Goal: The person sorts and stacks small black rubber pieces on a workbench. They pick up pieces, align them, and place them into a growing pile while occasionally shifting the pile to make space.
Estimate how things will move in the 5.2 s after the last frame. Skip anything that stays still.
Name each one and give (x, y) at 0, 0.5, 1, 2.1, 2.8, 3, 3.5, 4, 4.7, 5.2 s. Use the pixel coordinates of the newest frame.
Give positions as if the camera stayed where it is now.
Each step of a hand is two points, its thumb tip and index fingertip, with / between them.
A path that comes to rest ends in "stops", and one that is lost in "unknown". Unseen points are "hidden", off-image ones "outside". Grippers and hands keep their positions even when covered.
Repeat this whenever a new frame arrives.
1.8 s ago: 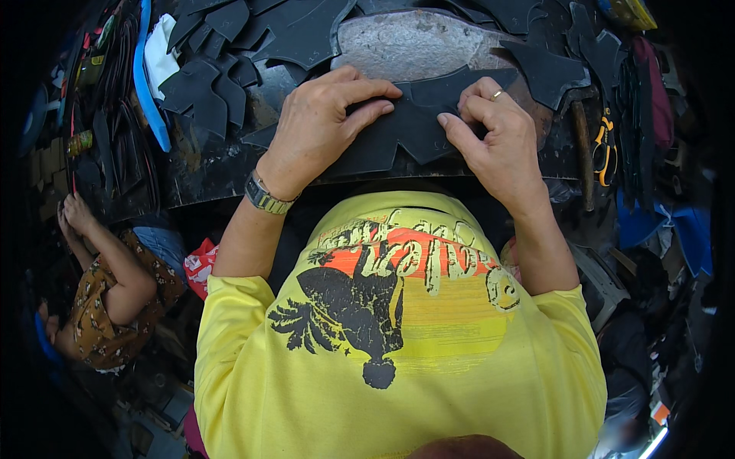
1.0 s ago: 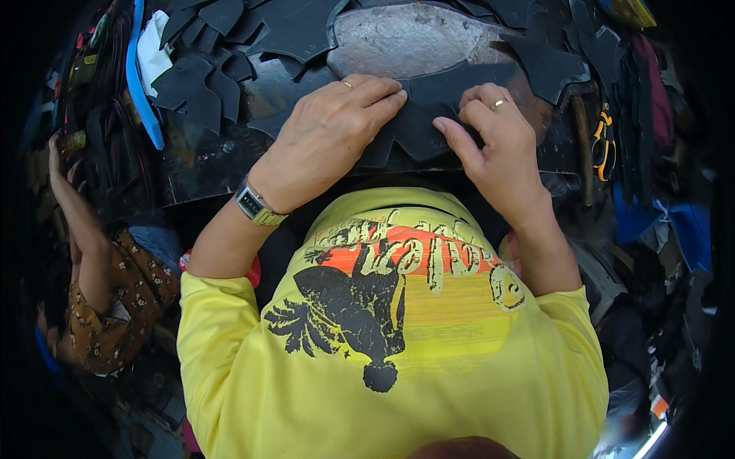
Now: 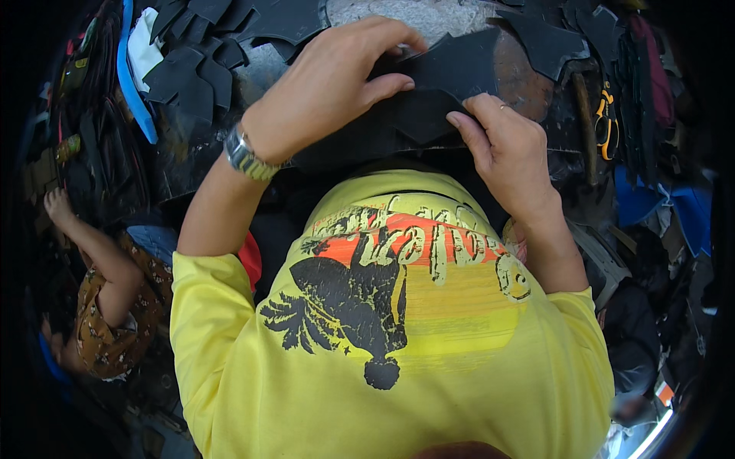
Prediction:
long joined black rubber piece: (402, 106) (405, 124) (410, 126) (415, 131) (442, 87) (449, 83) (438, 75) (444, 68) (433, 69) (613, 30)
left hand: (405, 79)/(424, 45) (415, 112)/(448, 73) (420, 110)/(438, 67) (418, 121)/(450, 82) (459, 66)/(447, 47) (466, 60)/(474, 31) (440, 142)/(441, 71) (432, 142)/(442, 62) (438, 145)/(445, 63) (394, 124)/(400, 100)
right hand: (454, 118)/(471, 117) (454, 119)/(468, 110) (453, 109)/(461, 104) (458, 112)/(473, 125) (517, 101)/(504, 110) (513, 141)/(514, 161) (440, 167)/(452, 106) (431, 150)/(450, 76) (480, 94)/(496, 55) (637, 84)/(640, 79)

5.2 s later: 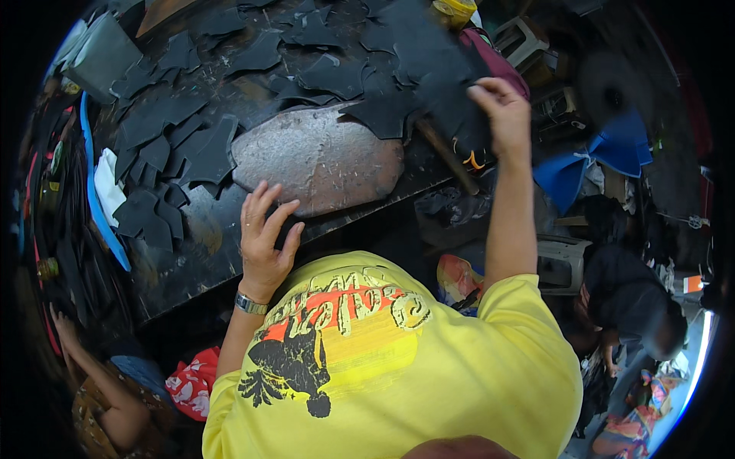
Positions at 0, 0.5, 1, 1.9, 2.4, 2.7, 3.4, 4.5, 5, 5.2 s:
long joined black rubber piece: (434, 63) (472, 87) hidden hidden hidden hidden hidden hidden hidden hidden
black rubber piece with pale curved edge: (208, 154) (208, 154) (208, 154) (220, 158) (221, 164) (219, 170) (280, 170) (256, 213) (263, 202) (291, 216)
pointed black rubber piece: (382, 112) (382, 112) (382, 112) (382, 112) (382, 112) (382, 112) (374, 114) (269, 163) (263, 162) (262, 171)
left hand: (298, 225)/(294, 205) (307, 221)/(304, 207) (236, 191)/(228, 178) (240, 174)/(210, 149) (233, 171)/(210, 151) (209, 152)/(207, 148) (269, 150)/(269, 137) (219, 217)/(232, 205) (226, 207)/(238, 194) (261, 207)/(272, 194)
right hand: (470, 91)/(472, 84) (463, 67)/(466, 54) (302, 194)/(292, 178) (264, 188)/(252, 141) (263, 189)/(253, 147) (262, 179)/(256, 152) (383, 123)/(365, 93) (294, 163)/(272, 144) (298, 136)/(287, 117) (306, 186)/(285, 158)

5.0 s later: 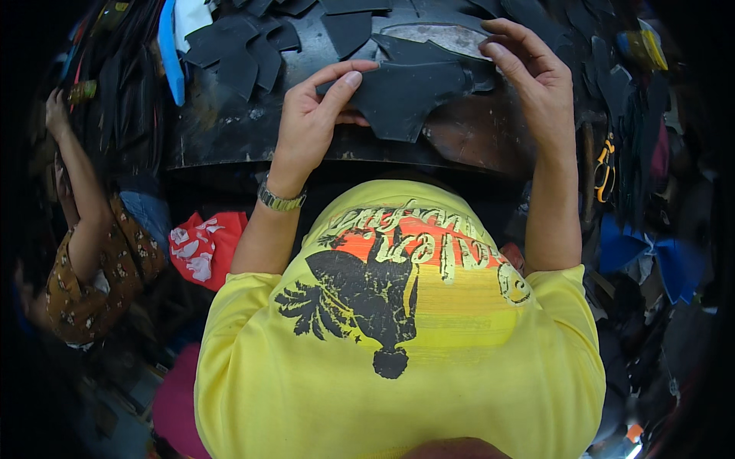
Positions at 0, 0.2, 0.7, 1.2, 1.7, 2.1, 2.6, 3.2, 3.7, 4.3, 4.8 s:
black rubber piece with pale curved edge: (404, 95) (437, 132) (434, 75) (435, 72) (438, 84) (437, 95) (437, 95) (446, 102) (439, 96) (440, 100) (447, 99)
pointed black rubber piece: (425, 53) (426, 63) (542, 109) (534, 104) (531, 100) (516, 60) (447, 44) (416, 35) (407, 33) (415, 36) (427, 37)
left hand: (354, 76)/(373, 69) (405, 101)/(421, 93) (438, 112)/(454, 71) (442, 116)/(449, 67) (436, 118)/(450, 79) (390, 69)/(409, 40) (411, 104)/(432, 77) (434, 125)/(439, 65) (419, 105)/(425, 60) (421, 115)/(430, 67) (429, 124)/(438, 69)
right hand: (487, 54)/(482, 26) (469, 111)/(464, 67) (562, 111)/(562, 84) (552, 104)/(554, 78) (552, 102)/(552, 77) (540, 60)/(545, 34) (470, 48)/(471, 15) (441, 52)/(444, 20) (435, 59)/(436, 37) (450, 67)/(448, 45) (469, 65)/(471, 45)

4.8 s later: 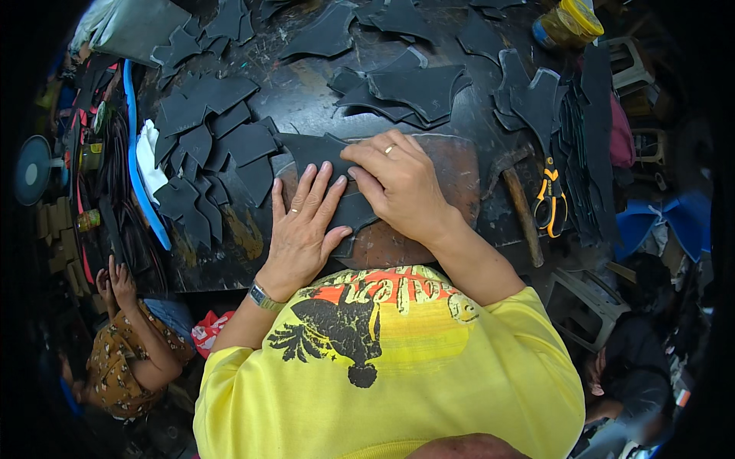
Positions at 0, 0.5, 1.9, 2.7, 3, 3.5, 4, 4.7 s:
black rubber piece with pale curved edge: (348, 213) (350, 214) (367, 225) (315, 249) (315, 249) (315, 249) hidden hidden
pointed black rubber piece: (320, 155) (321, 152) (359, 142) hidden hidden hidden hidden hidden
notched black rubber piece with lettering: hidden hidden hidden hidden (245, 76) (227, 130) (231, 116) (269, 64)
bunch of black rubber pieces: hidden hidden (195, 113) (195, 113) (202, 101) (201, 125) (207, 119) (215, 111)
left hand: (349, 231)/(341, 179) (340, 220)/(337, 177) (386, 210)/(383, 167) (181, 116)/(169, 106) (206, 114)/(175, 103) (178, 119)/(158, 111) (201, 134)/(206, 111) (245, 137)/(237, 111)
right hand: (356, 174)/(349, 157) (347, 181)/(358, 174) (401, 158)/(386, 134) (246, 81)/(249, 50) (252, 90)/(251, 56) (252, 123)/(238, 110) (240, 169)/(200, 135) (303, 80)/(272, 47)

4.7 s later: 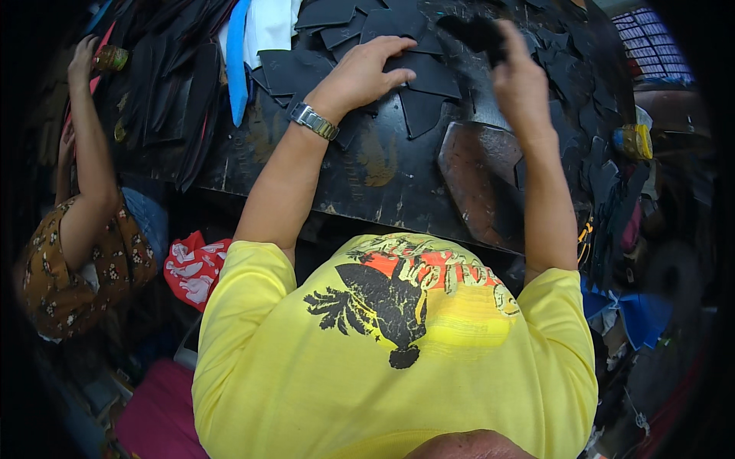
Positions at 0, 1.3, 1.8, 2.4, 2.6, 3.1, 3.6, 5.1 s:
notched black rubber piece with lettering: (477, 34) (436, 159) stops
bunch of black rubber pieces: (393, 25) (383, 20) (388, 20) outside outside (359, 29) (330, 31) (386, 9)
notched black rubber piece: (432, 76) (432, 76) (432, 76) (432, 76) (432, 76) (432, 76) (417, 72) outside
left hand: (406, 67)/(411, 41) (369, 64)/(354, 12) (387, 58)/(362, 8) (393, 76)/(357, 6) (377, 42)/outside (261, 1)/outside outside (391, 23)/(402, 23)
right hand: (501, 70)/(498, 30) (417, 23)/(432, 10) (413, 17)/(427, 4) outside outside outside (415, 92)/(429, 40) (489, 7)/outside

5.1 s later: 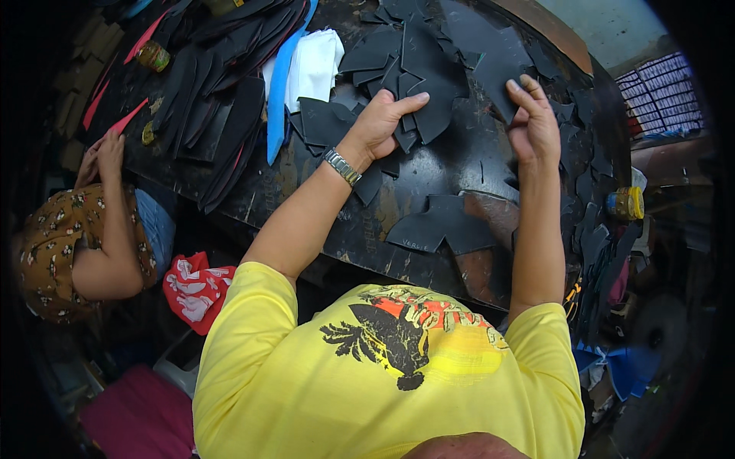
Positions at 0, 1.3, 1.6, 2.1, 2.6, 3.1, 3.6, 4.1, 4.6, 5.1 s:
bunch of black rubber pieces: (419, 78) (395, 134) (395, 131) (394, 124) (407, 86) (408, 85) (373, 86) (382, 120) (374, 107) (367, 94)
notched black rubber piece: (494, 57) (473, 147) (475, 152) (482, 159) (470, 137) (463, 139) (468, 166) (459, 161) (459, 174) (448, 196)
left hand: (421, 92)/(430, 92) (397, 59)/(425, 62) (396, 61)/(423, 64) (391, 59)/(421, 63) (390, 72)/(411, 73) (391, 72)/(414, 74) (350, 48)/(370, 42) (389, 65)/(411, 64) (390, 62)/(410, 61) (352, 48)/(374, 41)
right hand: (509, 85)/(517, 77) (474, 117)/(482, 94) (473, 118)/(481, 94) (484, 132)/(486, 113) (494, 160)/(495, 141) (488, 162)/(488, 143) (498, 168)/(492, 146) (490, 172)/(489, 151) (488, 180)/(490, 156) (467, 216)/(468, 182)

